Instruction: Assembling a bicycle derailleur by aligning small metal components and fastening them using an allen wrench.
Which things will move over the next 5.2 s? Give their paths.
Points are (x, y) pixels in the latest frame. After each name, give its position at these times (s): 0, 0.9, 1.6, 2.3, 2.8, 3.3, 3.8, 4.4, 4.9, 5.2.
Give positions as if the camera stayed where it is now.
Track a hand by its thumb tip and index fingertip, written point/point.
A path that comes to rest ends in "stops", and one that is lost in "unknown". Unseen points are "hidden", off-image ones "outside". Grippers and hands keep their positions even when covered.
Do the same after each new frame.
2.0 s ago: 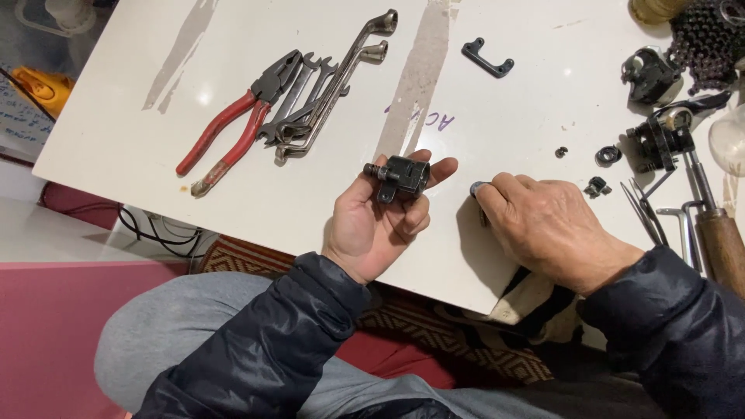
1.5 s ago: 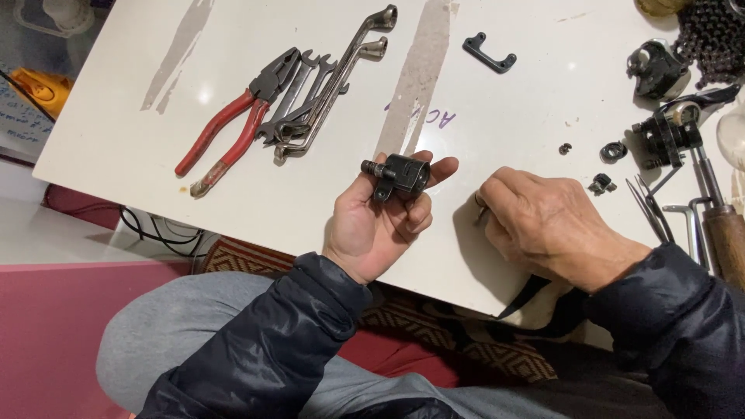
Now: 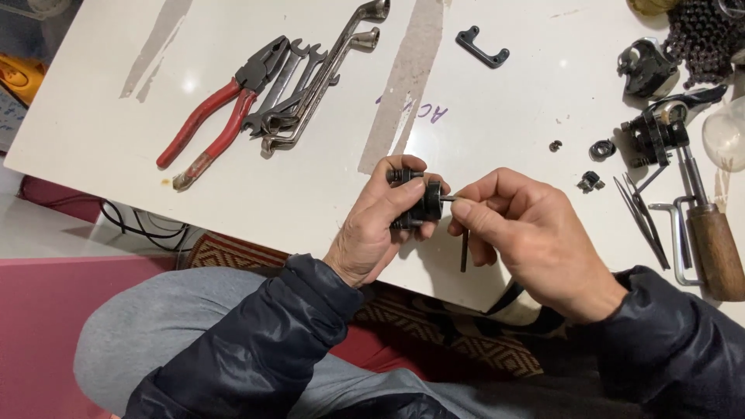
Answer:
black cylindrical derailleur body: (419, 199) (422, 224) (423, 212) (419, 229) (416, 203) (423, 182) (426, 189) (445, 192) stops
dark L-shaped allen wrench: (464, 233) (451, 224) (474, 236) (449, 227) (490, 233) (478, 240) stops
small black lever plate with eyelet: (474, 188) (474, 188) (474, 188) (474, 188) (474, 188) (474, 188) (481, 190) (460, 191) (469, 206) (466, 203)
left hand: (417, 182)/(421, 171) (426, 192)/(442, 201) (424, 187)/(436, 185) (426, 193)/(449, 210) (413, 185)/(430, 160) (441, 215)/(419, 137) (448, 219)/(439, 159) (439, 198)/(444, 155) (454, 214)/(456, 169) (461, 216)/(455, 171)
right hand: (456, 206)/(457, 214) (467, 224)/(463, 228) (459, 221)/(458, 229) (464, 217)/(451, 214) (471, 209)/(478, 204) (471, 200)/(479, 198) (491, 191)/(489, 182) (477, 195)/(485, 182) (480, 206)/(486, 208) (484, 197)/(481, 189)

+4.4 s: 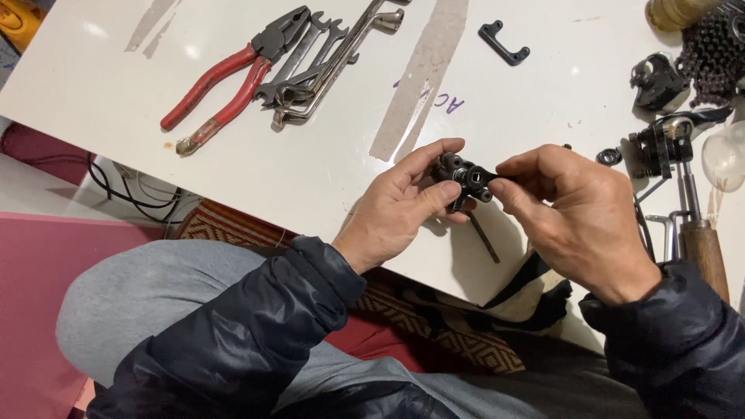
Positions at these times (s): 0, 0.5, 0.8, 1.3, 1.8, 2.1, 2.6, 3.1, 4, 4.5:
black cylindrical derailleur body: (462, 180) (465, 188) (466, 185) (450, 180) (446, 177) (449, 180) (456, 191) (458, 197) (464, 189) (469, 190)
small black lever plate with eyelet: (484, 178) (487, 194) (487, 188) (472, 183) (473, 178) (474, 182) (485, 198) (486, 197) (497, 191) (489, 193)
left hand: (457, 185)/(464, 144) (471, 203)/(475, 158) (478, 206)/(474, 160) (462, 192)/(458, 164) (458, 187)/(458, 162) (461, 191)/(459, 161) (467, 199)/(468, 175) (468, 204)/(471, 181) (462, 211)/(473, 163) (468, 212)/(475, 164)
right hand: (494, 187)/(502, 175) (495, 198)/(501, 201) (500, 190)/(498, 181) (473, 182)/(480, 183) (471, 190)/(476, 165) (470, 186)/(473, 180) (483, 213)/(483, 194) (484, 208)/(486, 194) (519, 181)/(502, 197) (504, 171)/(495, 196)

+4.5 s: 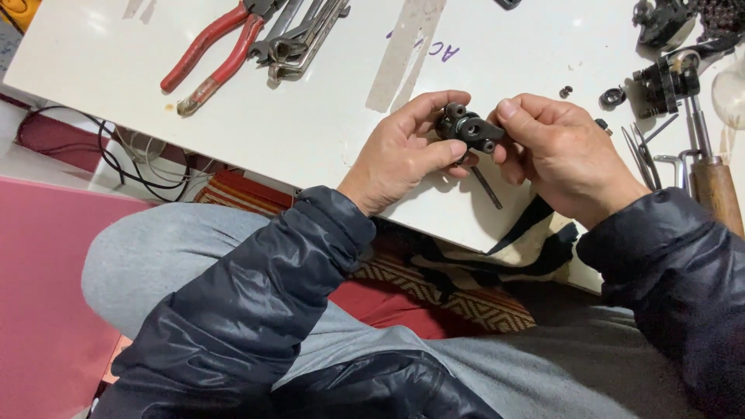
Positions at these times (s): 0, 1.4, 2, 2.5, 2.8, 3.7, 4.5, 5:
small black lever plate with eyelet: (485, 130) hidden (505, 123) (484, 130) (485, 130) (518, 128) stops
left hand: (463, 149)/(470, 101) (459, 138)/(464, 95) (461, 141)/(466, 93) (464, 147)/(469, 109) (465, 146)/(468, 108) (458, 135)/(458, 99) (462, 132)/(462, 111) (453, 120)/(460, 100)
right hand: (499, 105)/(492, 133) (503, 131)/(497, 129) (476, 125)/(489, 114) (481, 125)/(487, 124) (479, 131)/(485, 127) (522, 140)/(530, 115) (587, 109)/(583, 104) (540, 138)/(538, 128)

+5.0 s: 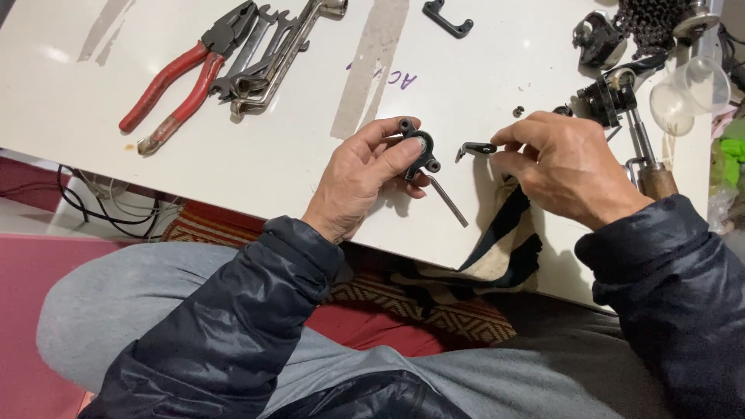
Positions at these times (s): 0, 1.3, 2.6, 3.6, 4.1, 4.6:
black cylindrical derailleur body: (417, 149) (392, 138) (374, 140) (384, 161) (385, 168) (386, 169)
dark L-shaped allen wrench: (447, 200) (451, 171) (433, 150) (443, 167) (440, 174) (437, 180)
left hand: (413, 146)/(420, 126) (374, 128)/(396, 111) (349, 127)/(386, 114) (358, 145)/(400, 136) (359, 154)/(402, 143) (362, 157)/(406, 143)
right hand: (498, 156)/(496, 147) (477, 166)/(474, 159) (450, 165)/(444, 146) (467, 168)/(454, 162) (458, 178)/(456, 179) (443, 186)/(461, 195)

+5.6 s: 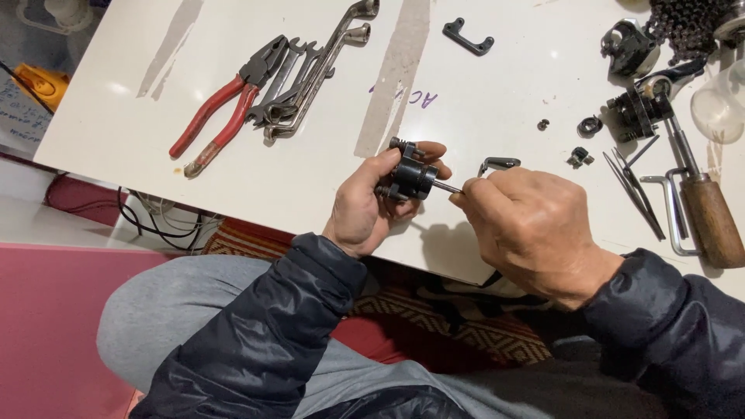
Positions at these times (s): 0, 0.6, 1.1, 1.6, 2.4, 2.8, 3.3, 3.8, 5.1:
black cylindrical derailleur body: (410, 176) (414, 160) (433, 161) (436, 168) (447, 180) stops
dark L-shaped allen wrench: (452, 189) (476, 164) (489, 194) (516, 162) (468, 156) (472, 154) (475, 153) hidden (480, 155)
left hand: (395, 150)/(441, 151) (429, 182)/(436, 142) (408, 161)/(435, 133) (434, 173)/(442, 138) (445, 188)/(452, 151) (446, 187)/(452, 153) (449, 187)/(452, 154) (451, 189)/(457, 158) (446, 185)/(452, 154)
right hand: (461, 187)/(489, 213) (488, 179)/(495, 168) (501, 166)/(499, 187) (476, 176)/(466, 147) (458, 182)/(453, 169) (460, 184)/(457, 167) (458, 179)/(458, 168) (463, 180)/(459, 174) (453, 184)/(467, 167)

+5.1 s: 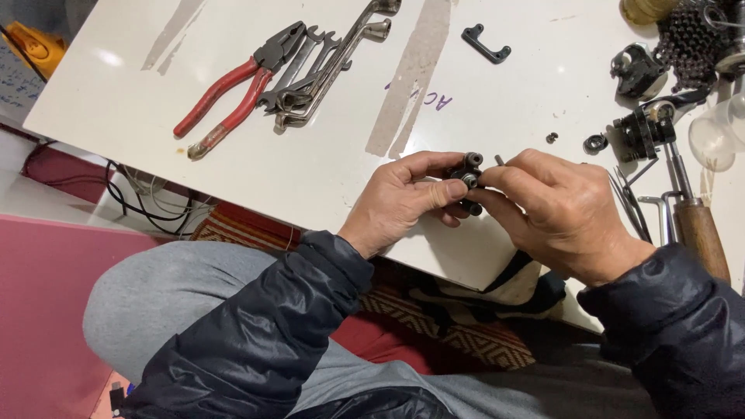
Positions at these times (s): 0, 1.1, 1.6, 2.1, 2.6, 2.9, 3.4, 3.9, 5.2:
black cylindrical derailleur body: (467, 183) (466, 179) (447, 162) (441, 169) (433, 175) (438, 177) (430, 192) (441, 187) (457, 197)
dark L-shaped allen wrench: (501, 162) (500, 166) (516, 173) (500, 208) (478, 218) (461, 191) (450, 199) (478, 190) hidden
left hand: (463, 189)/(468, 158) (470, 189)/(469, 163) (438, 159)/(452, 147) (429, 152)/(461, 148) (408, 140)/(450, 163) (426, 147)/(442, 171) (437, 151)/(446, 193) (450, 162)/(455, 179) (465, 217)/(459, 164)
right hand: (470, 189)/(487, 173) (483, 183)/(487, 187) (515, 162)/(502, 150) (491, 169)/(483, 181) (470, 181)/(465, 197) (466, 185)/(462, 197) (459, 204)/(458, 205) (483, 197)/(486, 192) (467, 191)/(469, 187)

